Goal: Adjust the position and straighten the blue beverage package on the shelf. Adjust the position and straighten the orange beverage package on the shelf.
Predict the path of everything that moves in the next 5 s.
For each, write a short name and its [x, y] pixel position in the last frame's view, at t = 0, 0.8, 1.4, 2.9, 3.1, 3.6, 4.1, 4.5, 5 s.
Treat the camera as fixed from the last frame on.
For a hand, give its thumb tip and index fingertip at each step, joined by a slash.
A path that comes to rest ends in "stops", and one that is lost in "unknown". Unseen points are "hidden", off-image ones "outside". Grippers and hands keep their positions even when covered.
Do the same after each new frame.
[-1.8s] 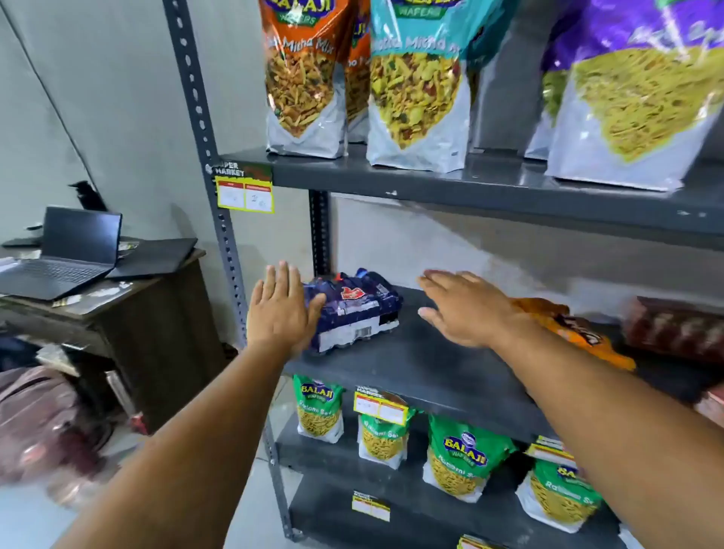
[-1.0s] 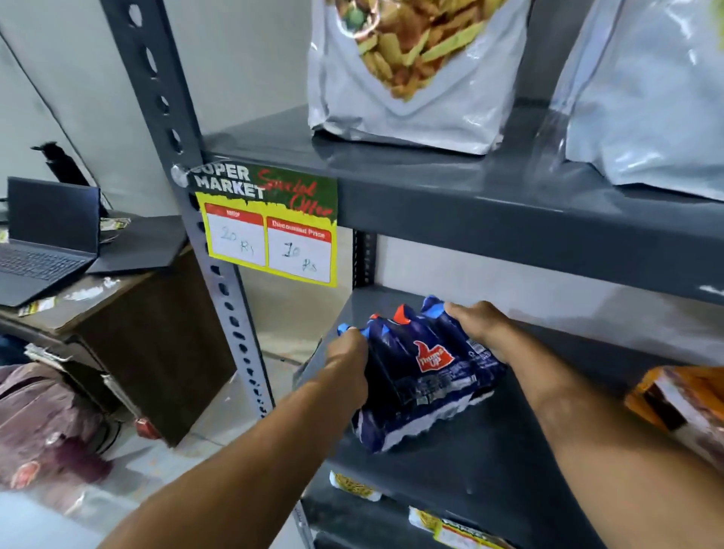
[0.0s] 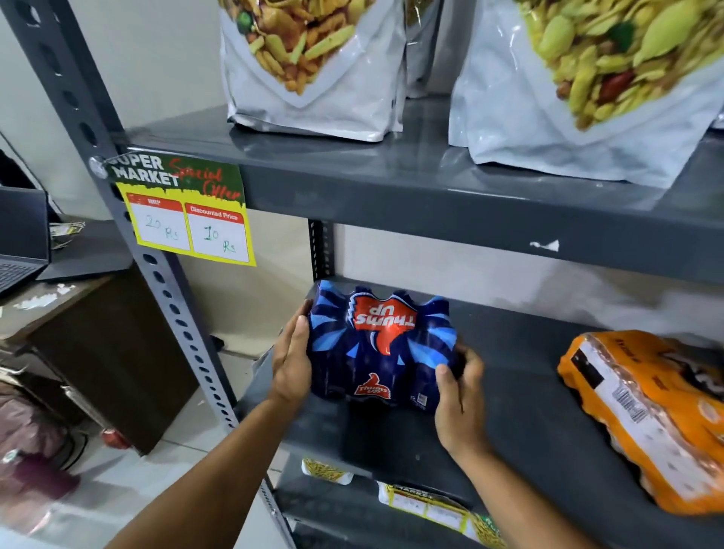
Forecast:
blue Thums Up bottle pack: [382, 345] [373, 352] [366, 370] [360, 365] stops
left hand: [301, 319]/[326, 304] [304, 342]/[317, 341] [280, 303]/[283, 298] [275, 344]/[307, 354] [275, 344]/[305, 355] [326, 296]/[316, 264] [574, 326]/[539, 313] [610, 323]/[596, 336] [621, 353]/[629, 358]
right hand: [440, 365]/[448, 346] [439, 307]/[431, 299] [434, 298]/[438, 280] [434, 351]/[411, 343] [436, 360]/[407, 357] [497, 347]/[491, 330] outside outside outside

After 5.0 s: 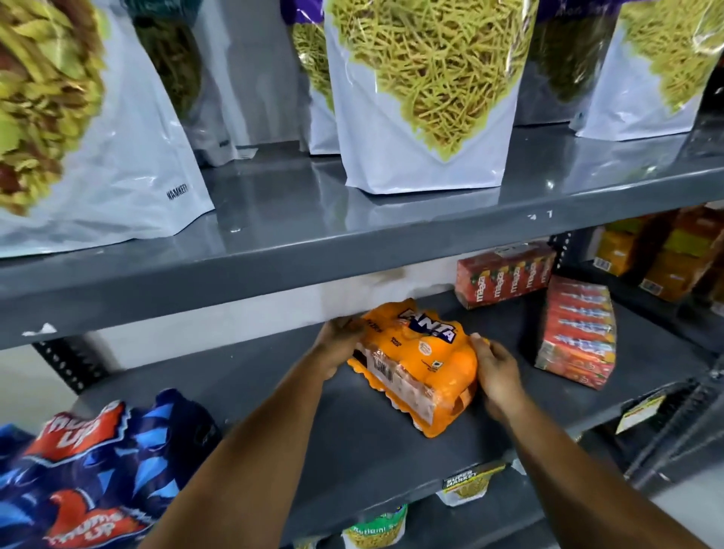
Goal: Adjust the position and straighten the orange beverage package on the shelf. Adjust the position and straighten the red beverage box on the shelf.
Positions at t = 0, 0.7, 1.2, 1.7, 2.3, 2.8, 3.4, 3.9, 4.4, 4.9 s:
orange Fanta bottle pack: [414, 364] [364, 369] [348, 378] [350, 378] [354, 376] [385, 362] [389, 379] [397, 398] stops
left hand: [369, 330]/[375, 331] [335, 340]/[343, 334] [313, 356]/[325, 349] [281, 366]/[288, 364] [315, 289]/[332, 299] [302, 362]/[323, 357] [304, 376]/[328, 376] [306, 404]/[334, 401] [305, 368]/[303, 374] [584, 343]/[530, 311]
right hand: [472, 334]/[465, 343] [382, 366]/[387, 343] [334, 394]/[337, 363] [393, 285]/[389, 286] [381, 381]/[365, 370] [423, 308]/[413, 306] [442, 335]/[426, 330] [451, 348]/[431, 342] [473, 328]/[459, 322] [605, 261]/[596, 260]

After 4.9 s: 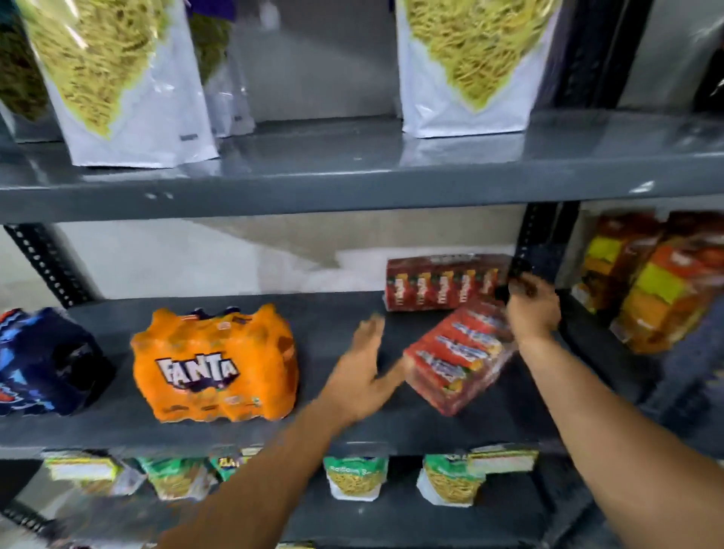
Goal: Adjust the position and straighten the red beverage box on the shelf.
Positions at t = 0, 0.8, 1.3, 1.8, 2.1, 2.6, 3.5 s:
red Maaza juice carton pack: [462, 354] [466, 347] [447, 336] [447, 334] [450, 332] [467, 346] [487, 366]
left hand: [409, 359]/[381, 316] [459, 378]/[434, 366] [408, 339]/[420, 365] [404, 334]/[415, 343] [383, 316]/[406, 330] [394, 329]/[418, 345] [398, 346]/[417, 356]
right hand: [510, 283]/[510, 281] [513, 292]/[510, 294] [478, 275]/[475, 288] [489, 281]/[487, 288] [514, 289]/[510, 296] [541, 319]/[520, 317] [578, 332]/[567, 323]

